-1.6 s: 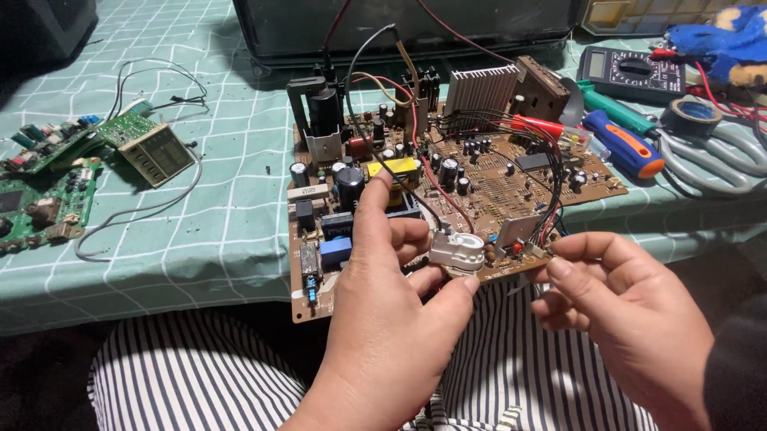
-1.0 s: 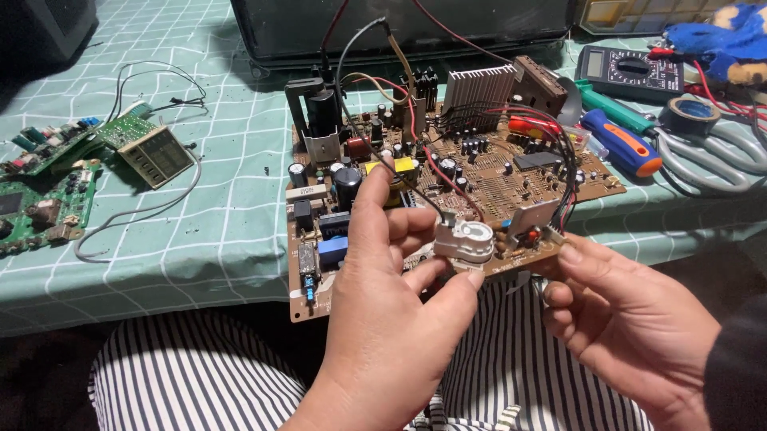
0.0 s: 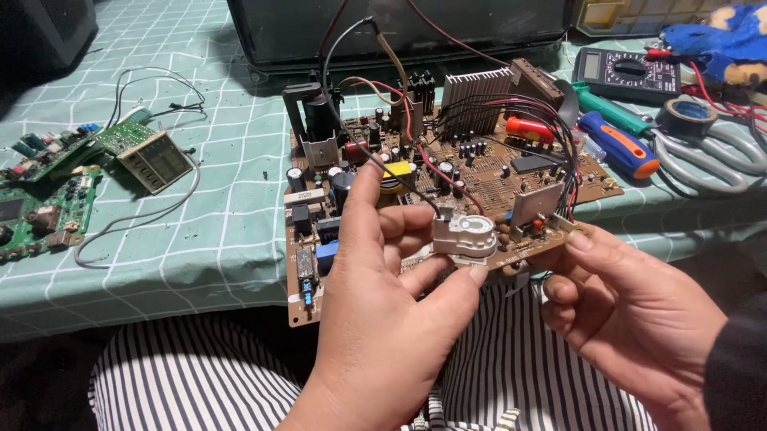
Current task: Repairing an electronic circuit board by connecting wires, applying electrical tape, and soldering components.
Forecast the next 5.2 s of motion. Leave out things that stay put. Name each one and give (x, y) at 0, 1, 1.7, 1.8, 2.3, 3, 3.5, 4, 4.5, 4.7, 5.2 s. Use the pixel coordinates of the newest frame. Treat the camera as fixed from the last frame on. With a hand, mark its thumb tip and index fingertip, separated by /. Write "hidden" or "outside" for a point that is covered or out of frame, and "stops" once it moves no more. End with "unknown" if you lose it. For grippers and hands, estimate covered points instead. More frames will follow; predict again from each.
small brown circuit board with white socket: (499, 239) (517, 214) (508, 216) (509, 216) (517, 243) (520, 241) (521, 233) (524, 233) (533, 199) (538, 195) (537, 194)
left hand: (470, 281)/(375, 175) (475, 260)/(374, 153) (469, 263)/(384, 138) (470, 261)/(388, 139) (485, 280)/(406, 171) (503, 285)/(413, 169) (494, 277)/(426, 153) (497, 277)/(426, 158) (499, 234)/(418, 152) (492, 216)/(424, 166) (491, 205)/(424, 159)
right hand: (578, 243)/(551, 232) (604, 211)/(558, 208) (590, 225)/(551, 189) (591, 223)/(552, 192) (598, 224)/(561, 218) (579, 231)/(538, 223) (578, 232)/(543, 217) (581, 231)/(550, 206) (574, 263)/(672, 162) (548, 264)/(668, 155) (526, 227)/(613, 149)

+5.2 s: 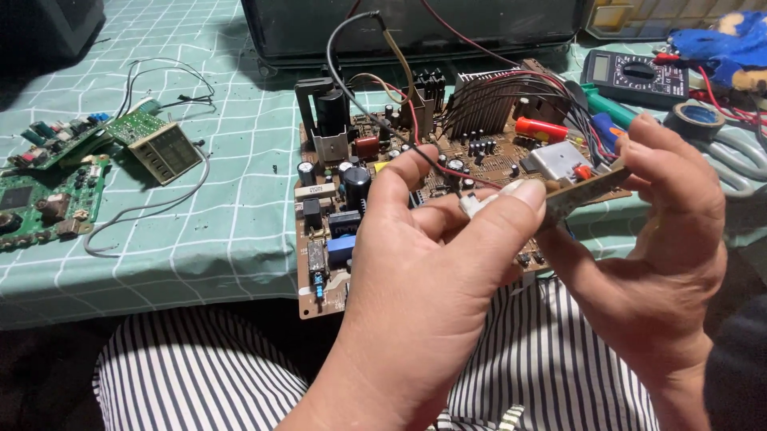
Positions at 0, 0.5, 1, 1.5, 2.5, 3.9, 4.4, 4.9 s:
small brown circuit board with white socket: (555, 192) (457, 193) (453, 227) (470, 230) (472, 228) (500, 225) (493, 241) (495, 248)
red and yellow solder wire tube: (550, 131) (550, 131) (550, 131) (550, 131) (629, 68) (663, 127) stops
gray rubber anode suction cap: (576, 101) (576, 101) (582, 82) (679, 39) (586, 117) stops
left hand: (516, 200)/(441, 155) (469, 224)/(435, 171) (466, 261)/(442, 207) (476, 264)/(439, 234) (465, 254)/(436, 219) (482, 268)/(444, 153) (446, 193)/(399, 141) (485, 302)/(397, 197)
right hand: (539, 225)/(633, 148) (594, 95)/(599, 35) (596, 82)/(591, 67) (689, 26)/(672, 18) (635, 96)/(647, 82) (563, 211)/(532, 185) (554, 219)/(538, 195) (598, 193)/(602, 152)

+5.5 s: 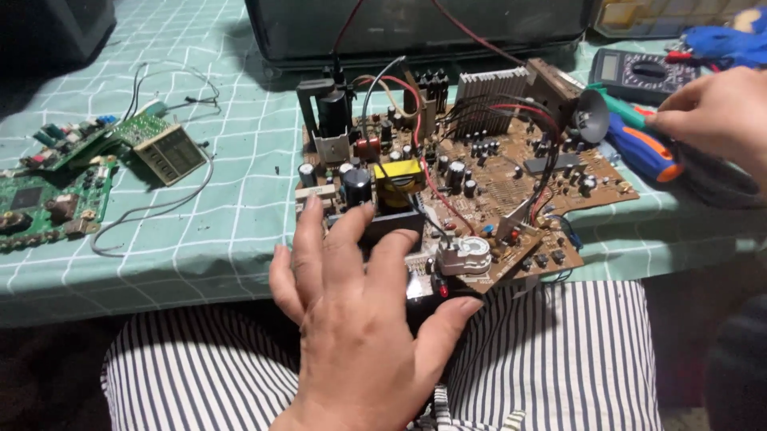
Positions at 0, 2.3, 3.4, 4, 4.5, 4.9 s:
small brown circuit board with white socket: (495, 251) (495, 251) (495, 251) (517, 236) (514, 250) (510, 245)
green-handled soldering iron: (616, 105) (687, 84) (711, 195) (674, 147) (700, 153) (743, 217)
left hand: (471, 301)/(413, 243) (623, 60)/(642, 73) (486, 271)/(471, 260) (542, 257)/(469, 222) (497, 291)/(484, 224) (506, 288)/(490, 231)

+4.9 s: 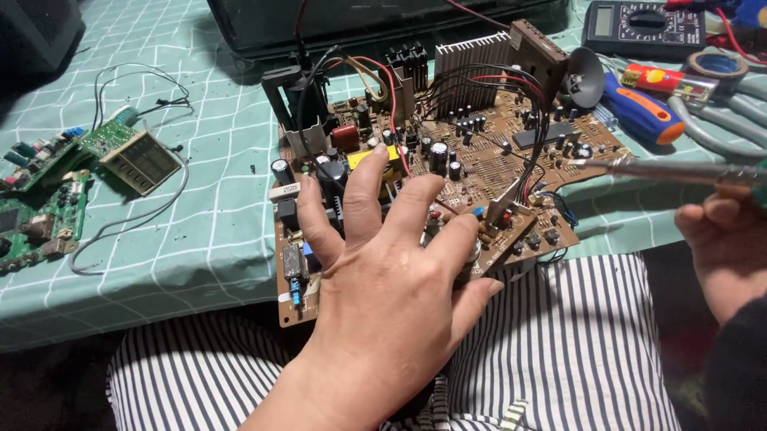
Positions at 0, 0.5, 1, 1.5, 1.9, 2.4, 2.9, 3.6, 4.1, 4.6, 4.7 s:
green-handled soldering iron: (753, 177) (715, 217) (708, 202) (705, 174) (691, 152) (685, 145) (683, 144) (677, 144) stops
left hand: (490, 281)/(468, 220) (491, 286)/(471, 232) (488, 285)/(468, 235) (476, 288)/(468, 234) (478, 290)/(469, 237) (478, 290)/(467, 241) stops
right hand: outside/(745, 187) (756, 205)/(710, 200) (742, 182)/(706, 181) (733, 150)/(708, 150) (733, 119)/(716, 111) (726, 113)/(706, 104) (718, 111)/(709, 96) (717, 113)/(705, 103) (712, 115)/(696, 106) stops

